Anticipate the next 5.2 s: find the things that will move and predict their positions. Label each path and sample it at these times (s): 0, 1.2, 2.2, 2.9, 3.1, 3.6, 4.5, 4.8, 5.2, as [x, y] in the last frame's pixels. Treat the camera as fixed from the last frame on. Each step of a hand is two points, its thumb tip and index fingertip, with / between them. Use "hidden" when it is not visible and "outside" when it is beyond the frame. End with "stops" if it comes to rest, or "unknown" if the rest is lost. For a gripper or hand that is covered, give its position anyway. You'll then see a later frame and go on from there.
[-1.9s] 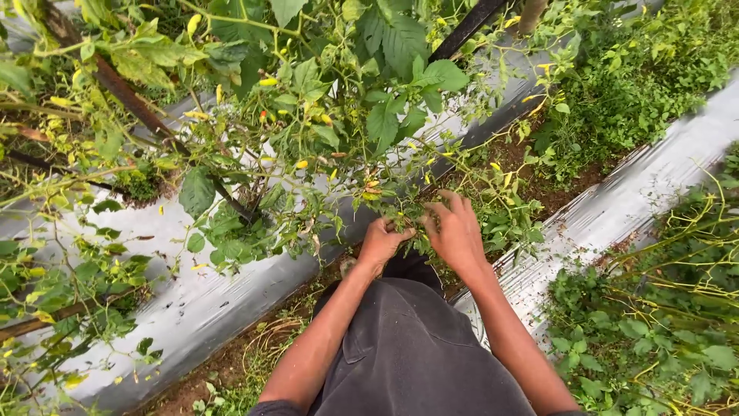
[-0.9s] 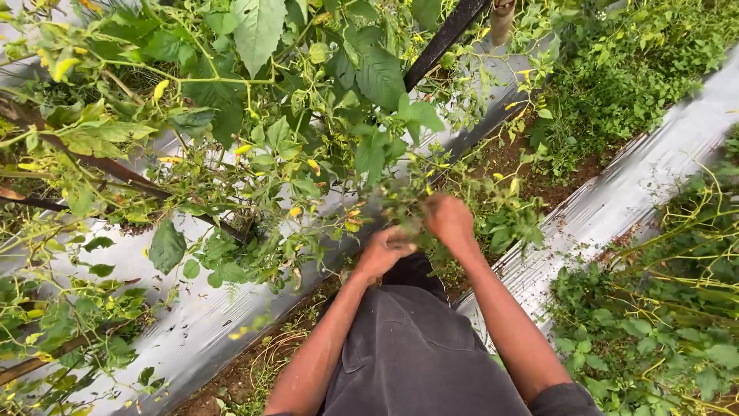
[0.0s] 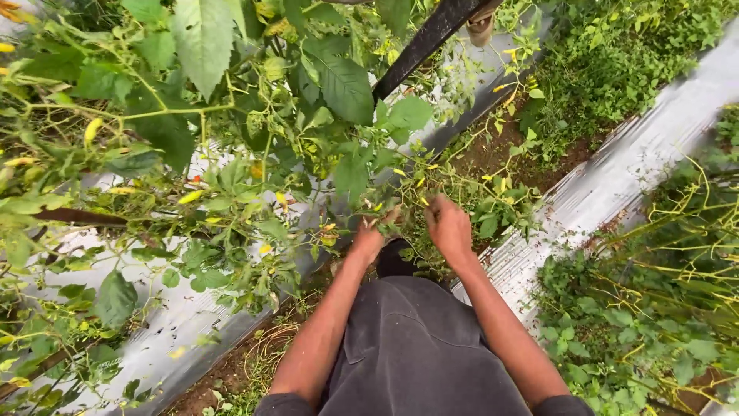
left hand: [392, 214]/[383, 203] [398, 222]/[390, 218] [360, 238]/[347, 237] [331, 240]/[351, 239] [340, 232]/[342, 230] [346, 239]/[338, 236] [339, 239]/[339, 237] [340, 239]/[326, 235] [334, 239]/[332, 239]
right hand: [425, 213]/[426, 211] [399, 239]/[400, 240] [389, 224]/[388, 212] [411, 217]/[402, 223] [366, 230]/[365, 217] [352, 241]/[351, 235] [313, 211]/[328, 206] [320, 208]/[330, 206] [333, 212]/[344, 202]

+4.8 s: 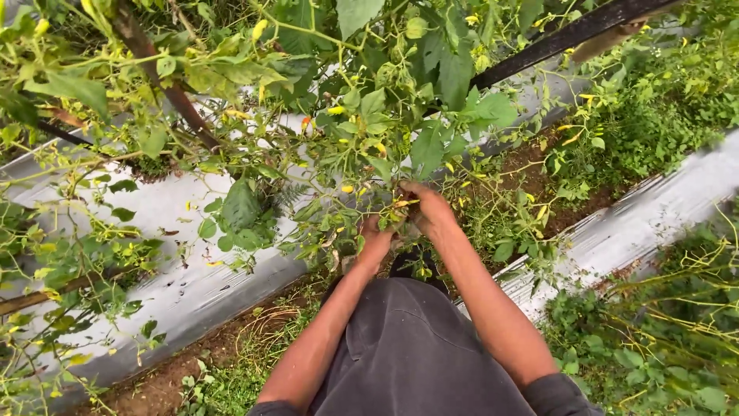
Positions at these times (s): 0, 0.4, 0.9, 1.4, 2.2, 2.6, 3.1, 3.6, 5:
chili sprig with withered peppers: [394, 211] [394, 209] [380, 211] [360, 236] [339, 259] [348, 260] [349, 270] [378, 257] [373, 260]
long forked green chili branch: [337, 43] [337, 43] [337, 43] [337, 43] [337, 43] [337, 43] [424, 81] [533, 127] [537, 65]
left hand: [400, 220]/[379, 215] [394, 218]/[388, 219] [373, 215]/[342, 237] [346, 232]/[348, 223] [321, 246]/[327, 251] [326, 250]/[335, 254] [330, 255]/[340, 260] [359, 248]/[365, 245] [354, 251]/[360, 248]
right hand: [398, 183]/[401, 185] [420, 185]/[424, 181] [409, 211]/[405, 210] [391, 171]/[404, 174] [475, 175]/[484, 175] [416, 79]/[407, 73] [425, 93]/[427, 91] [505, 129]/[498, 121] [530, 91]/[537, 97]

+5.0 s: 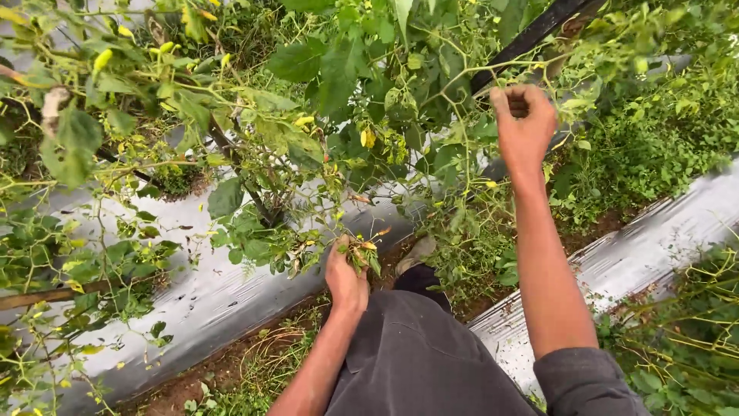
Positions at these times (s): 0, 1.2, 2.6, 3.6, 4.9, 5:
chili sprig with withered peppers: [361, 251] [348, 273] [280, 291] [276, 305] [280, 297] [280, 297]
long forked green chili branch: [497, 69] [467, 71] hidden hidden hidden hidden
left hand: [344, 242]/[351, 240] [336, 256]/[347, 259] [274, 275]/[280, 274] [277, 281]/[291, 281] [281, 274]/[288, 285] [281, 274]/[289, 281]
right hand: [495, 93]/[501, 98] [361, 270]/[358, 265] [351, 323]/[351, 316] [308, 254]/[313, 244] [307, 247]/[308, 247] [310, 247]/[311, 249]

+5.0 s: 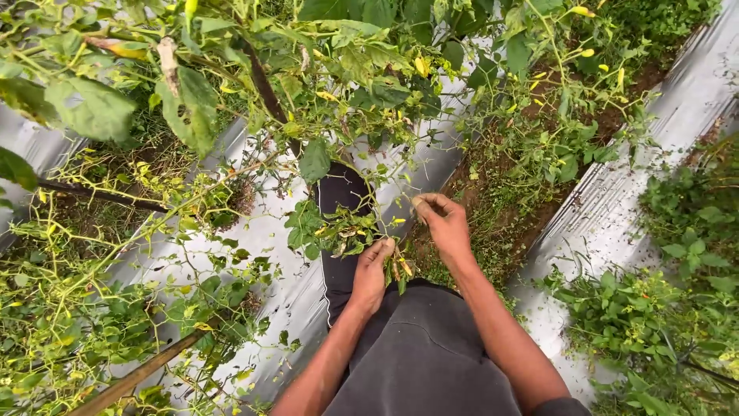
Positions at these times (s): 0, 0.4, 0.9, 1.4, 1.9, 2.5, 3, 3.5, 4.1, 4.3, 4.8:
chili sprig with withered peppers: [398, 263] [397, 261] [398, 264] [399, 260] [406, 250] [406, 247] [412, 242] [414, 244] [419, 243] [419, 238] [416, 245]
left hand: [389, 242]/[400, 245] [391, 247]/[392, 237] [389, 245]/[389, 235] [394, 246]/[395, 235] [399, 229]/[409, 228] [397, 227]/[409, 232] [403, 226]/[414, 226] [404, 232]/[410, 234] [402, 235]/[407, 233] [402, 231]/[406, 225] [408, 231]/[405, 228]
right hand: [415, 202]/[415, 204] [437, 200]/[433, 192] [407, 193]/[404, 191] [410, 199]/[407, 199] [434, 206]/[433, 188] [422, 243]/[425, 240] [426, 239]/[433, 243] [427, 240]/[429, 238] [459, 217]/[449, 211] [468, 216]/[468, 200] [427, 243]/[428, 240]

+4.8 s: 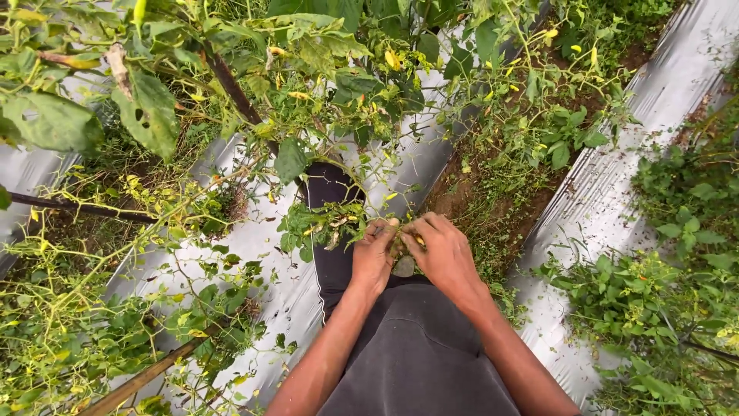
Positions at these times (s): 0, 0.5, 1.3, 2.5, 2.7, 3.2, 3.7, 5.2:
chili sprig with withered peppers: [401, 239] [389, 231] [359, 212] [367, 202] [367, 206] [367, 207] [374, 199] [361, 204]
left hand: [394, 226]/[392, 223] [397, 224]/[393, 221] [361, 207]/[346, 228] [370, 204]/[367, 207] [375, 207]/[373, 200] [367, 210]/[367, 213] [377, 208]/[374, 192] [365, 192]/[376, 196]
right hand: [408, 236]/[410, 232] [416, 215]/[417, 207] [420, 228]/[415, 223] [384, 202]/[380, 192] [379, 207]/[380, 199] [378, 210]/[376, 204] [378, 203]/[384, 198] [400, 225]/[385, 209]

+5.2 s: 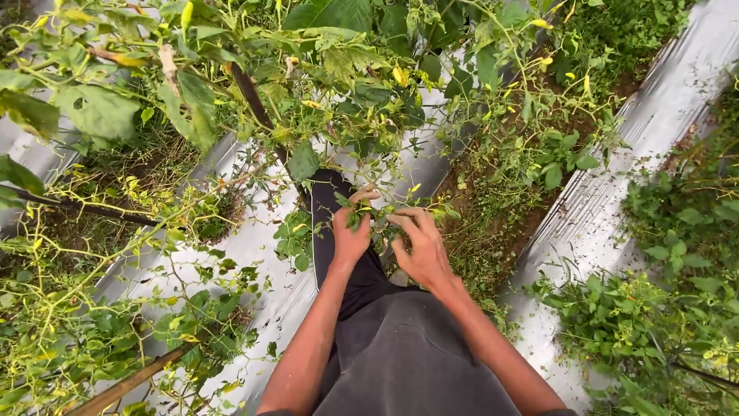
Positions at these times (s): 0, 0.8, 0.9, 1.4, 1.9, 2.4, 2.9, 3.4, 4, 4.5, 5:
left hand: [369, 201]/[379, 206] [367, 205]/[376, 195] [367, 205]/[376, 194] [374, 208]/[372, 193] [376, 214]/[372, 183] [432, 250]/[441, 240] [421, 250]/[419, 244] [399, 215]/[406, 205] [396, 211]/[397, 199] [398, 228]/[403, 219] [394, 231]/[392, 223]
right hand: [400, 235]/[387, 219] [383, 229]/[382, 232] [384, 227]/[387, 231] [409, 234]/[405, 233] [396, 237]/[395, 239] [404, 241]/[401, 240] [398, 239]/[394, 236] [423, 224]/[420, 219] [440, 213]/[440, 206] [404, 217]/[405, 208] [440, 212]/[438, 204]

